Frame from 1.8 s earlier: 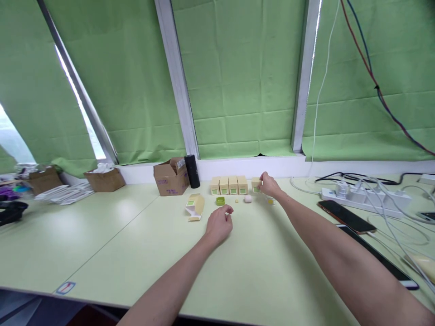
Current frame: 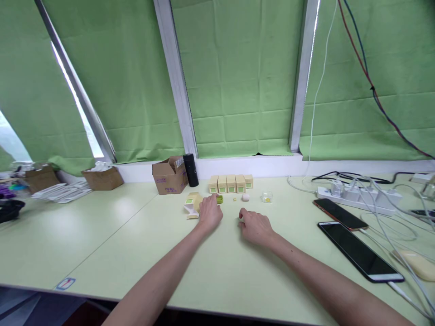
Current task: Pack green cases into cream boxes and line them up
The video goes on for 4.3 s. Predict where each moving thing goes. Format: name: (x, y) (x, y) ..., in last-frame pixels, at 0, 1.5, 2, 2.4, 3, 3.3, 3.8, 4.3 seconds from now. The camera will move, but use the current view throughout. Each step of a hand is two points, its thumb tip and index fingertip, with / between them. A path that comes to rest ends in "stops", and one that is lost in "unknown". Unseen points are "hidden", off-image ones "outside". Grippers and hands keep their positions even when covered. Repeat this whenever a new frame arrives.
green plastic case: (220, 199) (236, 207) (237, 206) (238, 206) (241, 206) (236, 208) (224, 202) (225, 200)
left hand: (217, 207)/(218, 197) (236, 212)/(236, 199) (234, 212)/(234, 199) (237, 210)/(235, 208) (233, 215)/(237, 195) (232, 212)/(240, 200) (227, 208)/(222, 196) (229, 208)/(222, 196)
right hand: (243, 224)/(242, 221) (244, 214)/(241, 203) (244, 211)/(243, 201) (240, 215)/(243, 202) (242, 215)/(243, 201) (241, 215)/(240, 200) (240, 209)/(234, 205) (242, 207)/(236, 206)

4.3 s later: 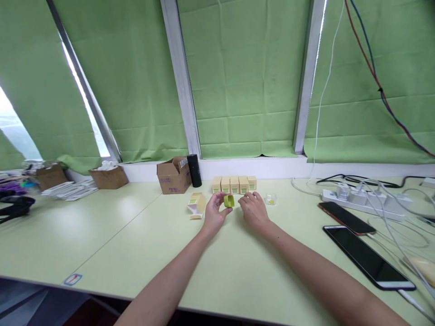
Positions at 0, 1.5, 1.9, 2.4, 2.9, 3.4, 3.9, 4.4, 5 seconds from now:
green plastic case: (229, 201) (237, 206) (240, 209) (240, 210) (241, 212) (241, 210) (244, 211) stops
small yellow loop: hidden (248, 206) (243, 210) hidden hidden hidden (239, 211) stops
left hand: (233, 208)/(226, 197) (242, 216)/(235, 201) (245, 219)/(239, 203) (246, 220)/(241, 204) (246, 223)/(242, 206) (244, 219)/(241, 202) (239, 210)/(239, 214) stops
right hand: (246, 208)/(239, 207) (248, 207)/(247, 204) (249, 210)/(243, 210) (249, 208)/(244, 211) (248, 210)/(244, 214) (249, 217)/(240, 200) (249, 215)/(242, 205) stops

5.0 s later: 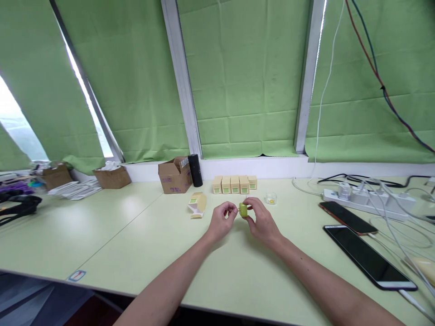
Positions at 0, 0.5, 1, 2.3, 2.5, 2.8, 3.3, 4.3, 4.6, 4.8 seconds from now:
green plastic case: (243, 211) (244, 210) (242, 207) (241, 207) (241, 206) (245, 203) (242, 210) (233, 204) stops
left hand: (238, 209)/(237, 214) (235, 208)/(234, 213) (232, 206)/(231, 210) (238, 214)/(239, 201) (239, 213)/(239, 200) (238, 217)/(239, 198) (239, 216)/(245, 203) (238, 213)/(230, 198) stops
right hand: (248, 214)/(242, 205) (248, 214)/(242, 202) (248, 214)/(242, 206) (248, 212)/(237, 210) (247, 213)/(238, 211) (247, 203)/(247, 205) (246, 202)/(245, 210) (251, 199)/(247, 198) (252, 187)/(248, 192) (253, 194)/(250, 195)

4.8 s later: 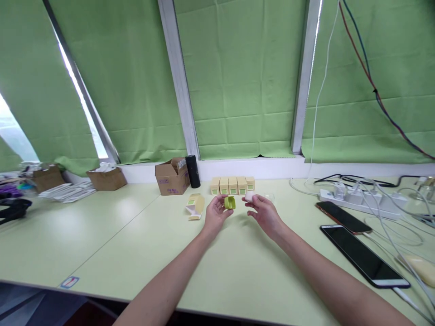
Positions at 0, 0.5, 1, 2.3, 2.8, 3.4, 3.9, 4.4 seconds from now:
green plastic case: (230, 203) (230, 204) (233, 206) (238, 210) (238, 208) (236, 210) (235, 207) (235, 205)
white round insert: (249, 197) (250, 201) (244, 206) (244, 209) (242, 207) (240, 211) (238, 211) (237, 208)
left hand: (234, 211)/(227, 197) (235, 212)/(228, 199) (235, 213)/(233, 199) (239, 218)/(237, 205) (241, 216)/(237, 203) (237, 209)/(243, 207) (240, 208)/(243, 201) (241, 206)/(239, 199)
right hand: (251, 195)/(248, 197) (248, 204)/(249, 197) (242, 209)/(244, 201) (241, 206)/(238, 207) (240, 205)/(239, 211) (243, 215)/(237, 205) (242, 213)/(235, 205) (242, 212)/(234, 203)

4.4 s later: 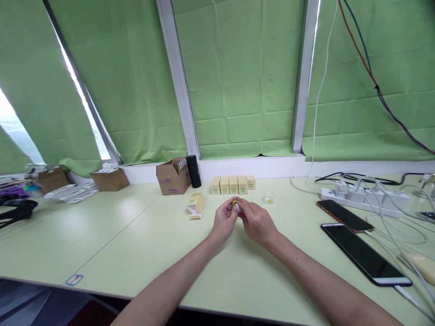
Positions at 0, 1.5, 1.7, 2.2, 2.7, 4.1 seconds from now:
right hand: (242, 211)/(234, 202) (243, 210)/(234, 203) (242, 210)/(234, 202) (244, 212)/(239, 199) (242, 208)/(242, 199) (264, 200)/(261, 195)

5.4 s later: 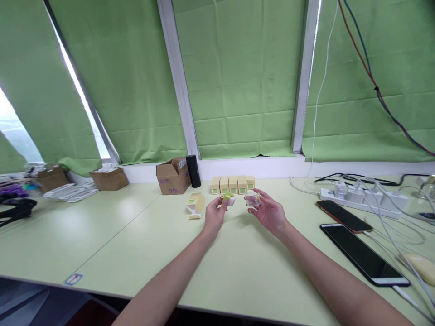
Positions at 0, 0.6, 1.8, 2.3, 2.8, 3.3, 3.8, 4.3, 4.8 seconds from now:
green plastic case: (228, 196) (229, 196) (234, 204) (235, 206) (239, 203) (239, 203) (245, 200) (245, 203) (247, 205)
white round insert: (231, 201) (232, 203) (237, 210) hidden hidden hidden hidden hidden hidden
clear plastic cover with yellow sticker: (253, 200) (244, 209) (241, 213) (240, 214) (240, 211) (240, 211) (247, 208) (249, 208) (247, 213)
left hand: (228, 198)/(230, 199) (229, 200)/(231, 201) (236, 206)/(234, 203) (237, 208)/(235, 204) (239, 209)/(234, 201) (238, 209)/(235, 201) (231, 204)/(232, 201) (222, 200)/(222, 198) (200, 195)/(188, 190)
right hand: (259, 196)/(254, 190) (242, 214)/(246, 197) (239, 214)/(244, 199) (239, 215)/(243, 199) (241, 210)/(243, 196) (241, 207)/(241, 199) (251, 201)/(248, 198) (244, 206)/(254, 193) (247, 214)/(248, 199)

